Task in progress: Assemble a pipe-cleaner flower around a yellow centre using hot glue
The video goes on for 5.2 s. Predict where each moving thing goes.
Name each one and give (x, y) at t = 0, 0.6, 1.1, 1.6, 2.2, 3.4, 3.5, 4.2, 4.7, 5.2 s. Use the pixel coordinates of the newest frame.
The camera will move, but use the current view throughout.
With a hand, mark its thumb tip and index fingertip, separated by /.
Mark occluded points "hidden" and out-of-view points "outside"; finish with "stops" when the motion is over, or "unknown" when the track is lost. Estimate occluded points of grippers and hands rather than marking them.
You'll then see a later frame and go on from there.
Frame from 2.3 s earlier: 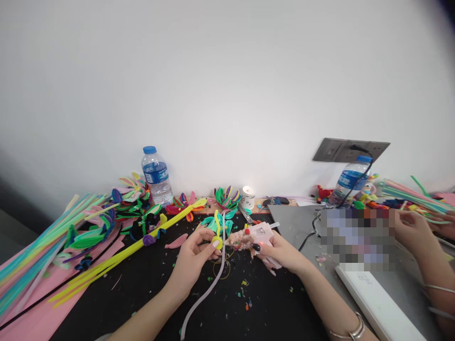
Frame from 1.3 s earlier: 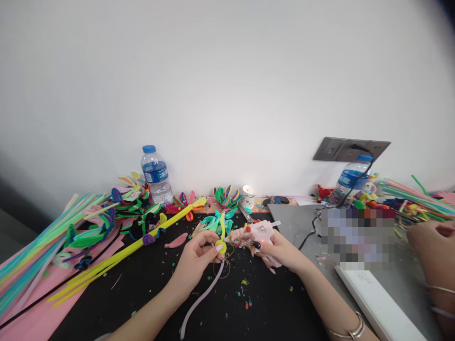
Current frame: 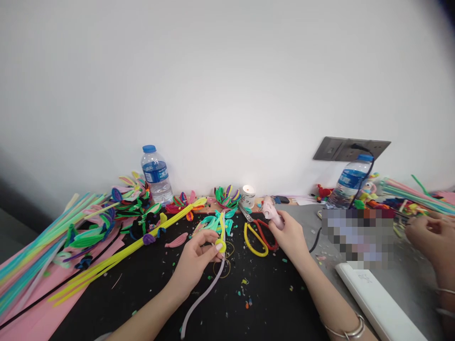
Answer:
yellow coiled pipe cleaner: (221, 244) (222, 246) (230, 260) (229, 260) (223, 248) (219, 242) (219, 242) (220, 244) stops
pink hot glue gun: (271, 210) (285, 217) stops
left hand: (223, 244)/(218, 238) (224, 246)/(219, 239) (232, 260)/(230, 256) (231, 260)/(230, 257) (225, 247)/(222, 244) (220, 240)/(217, 236) stops
right hand: (273, 221)/(272, 214) (290, 228)/(294, 226) (250, 238)/(242, 227) (247, 241)/(245, 246) (247, 243)/(246, 248) (237, 255)/(234, 262) (237, 255)/(233, 262) (232, 260)/(231, 269) (230, 262)/(229, 272) (227, 265)/(227, 273)

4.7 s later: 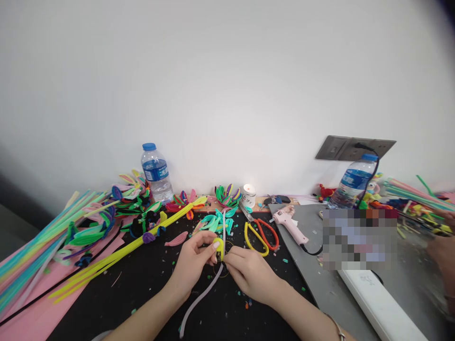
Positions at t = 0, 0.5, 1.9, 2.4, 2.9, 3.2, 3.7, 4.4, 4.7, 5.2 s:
right hand: (229, 262)/(228, 273) (226, 265)/(226, 273) (226, 261)/(225, 266) (228, 257)/(225, 261) (230, 255)/(226, 258) stops

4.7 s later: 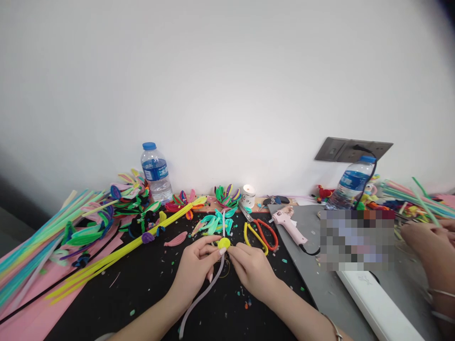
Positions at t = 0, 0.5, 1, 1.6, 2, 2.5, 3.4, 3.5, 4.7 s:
right hand: (231, 254)/(226, 259) (231, 254)/(226, 257) (231, 254)/(225, 255) (232, 253)/(225, 253) (231, 254)/(223, 255) (233, 252)/(225, 254) (233, 250)/(235, 269) (231, 247)/(235, 267) (227, 258)/(231, 265)

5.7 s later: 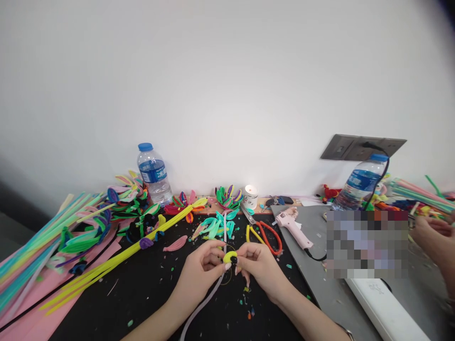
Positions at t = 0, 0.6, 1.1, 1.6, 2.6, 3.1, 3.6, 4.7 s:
yellow coiled pipe cleaner: (230, 257) (231, 255) (229, 258) (229, 257) (228, 257) (226, 255) (227, 255) (231, 268)
left hand: (229, 264)/(226, 247) (227, 261)/(226, 247) (228, 261)/(228, 249) (227, 259)/(226, 247) (227, 258)/(227, 252) (226, 254)/(224, 250) (227, 255)/(225, 251) (234, 267)/(232, 264)
right hand: (232, 256)/(234, 262) (233, 256)/(236, 262) (229, 261)/(237, 267) (229, 262)/(235, 266) (230, 261)/(235, 263) (235, 255)/(237, 258) (238, 251)/(239, 260) (241, 244)/(246, 256)

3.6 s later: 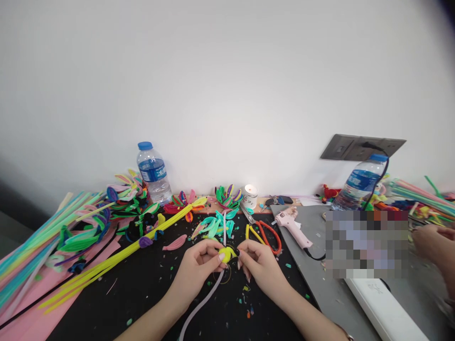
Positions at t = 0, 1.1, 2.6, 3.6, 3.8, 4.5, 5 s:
yellow coiled pipe cleaner: (226, 254) (230, 267) (230, 268) (218, 245) (218, 245) (215, 243) (215, 243)
red and yellow handled scissors: (258, 230) (258, 230) (258, 230) (260, 231) (261, 228) (250, 235) (252, 234)
left hand: (226, 254)/(224, 250) (233, 266)/(231, 263) (233, 268)/(232, 264) (217, 244)/(216, 241) (217, 243)/(216, 240) stops
right hand: (237, 251)/(239, 259) (241, 243)/(246, 255) (241, 249)/(242, 252) (268, 244)/(270, 242) (261, 237)/(267, 239) (253, 244)/(255, 236) (255, 243)/(256, 231)

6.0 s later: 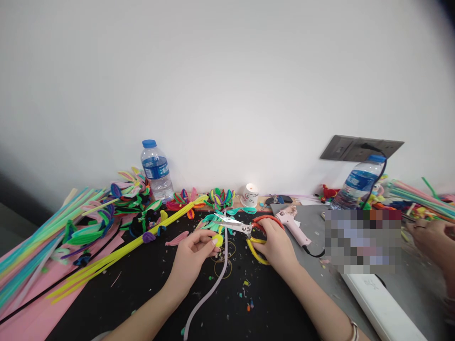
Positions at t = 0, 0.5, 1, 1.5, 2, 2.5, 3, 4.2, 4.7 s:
yellow coiled pipe cleaner: (218, 240) (217, 239) (216, 238) (212, 232) (215, 236) (216, 239) (218, 240) (226, 253) (233, 269)
left hand: (218, 239)/(217, 236) (218, 239)/(217, 235) (216, 238)/(215, 234) (212, 234)/(210, 229) (216, 237)/(214, 234) (217, 238)/(216, 235) (218, 239)/(217, 235) (229, 251)/(226, 247) (236, 267)/(235, 263)
right hand: (256, 239)/(255, 226) (256, 238)/(255, 227) (255, 239)/(255, 229) (259, 236)/(258, 226) (249, 240)/(256, 225) (253, 237)/(255, 222) (252, 239)/(254, 223) (252, 232)/(257, 230) (245, 243)/(248, 238)

